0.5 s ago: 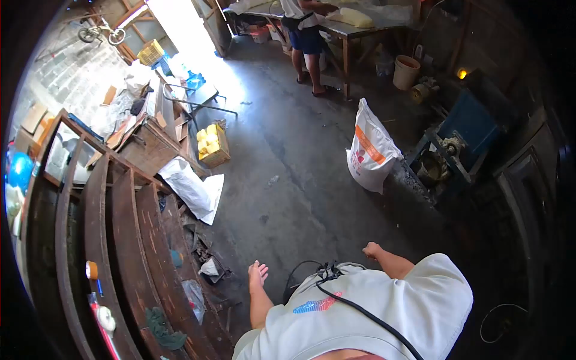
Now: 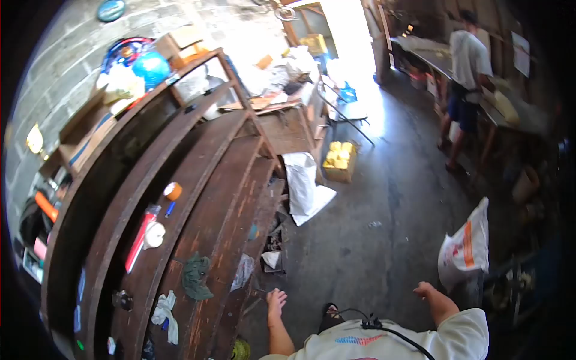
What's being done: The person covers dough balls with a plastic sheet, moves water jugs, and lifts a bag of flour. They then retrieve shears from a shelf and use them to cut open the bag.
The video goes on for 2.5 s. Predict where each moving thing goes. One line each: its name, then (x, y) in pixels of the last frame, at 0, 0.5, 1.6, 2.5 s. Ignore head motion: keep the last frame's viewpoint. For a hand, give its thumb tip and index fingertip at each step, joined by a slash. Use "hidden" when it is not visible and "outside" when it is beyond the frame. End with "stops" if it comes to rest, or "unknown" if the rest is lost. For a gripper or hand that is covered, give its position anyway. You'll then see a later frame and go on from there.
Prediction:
small orange-handled shears: (135, 103) (135, 103) (148, 93) (277, 174)
left hand: (278, 287)/(278, 288) (178, 207)/(179, 205) (153, 90)/(142, 98) (277, 179)/(272, 177)
right hand: (414, 289)/(418, 290) (356, 228)/(359, 226) (336, 207)/(340, 210) (289, 180)/(283, 187)

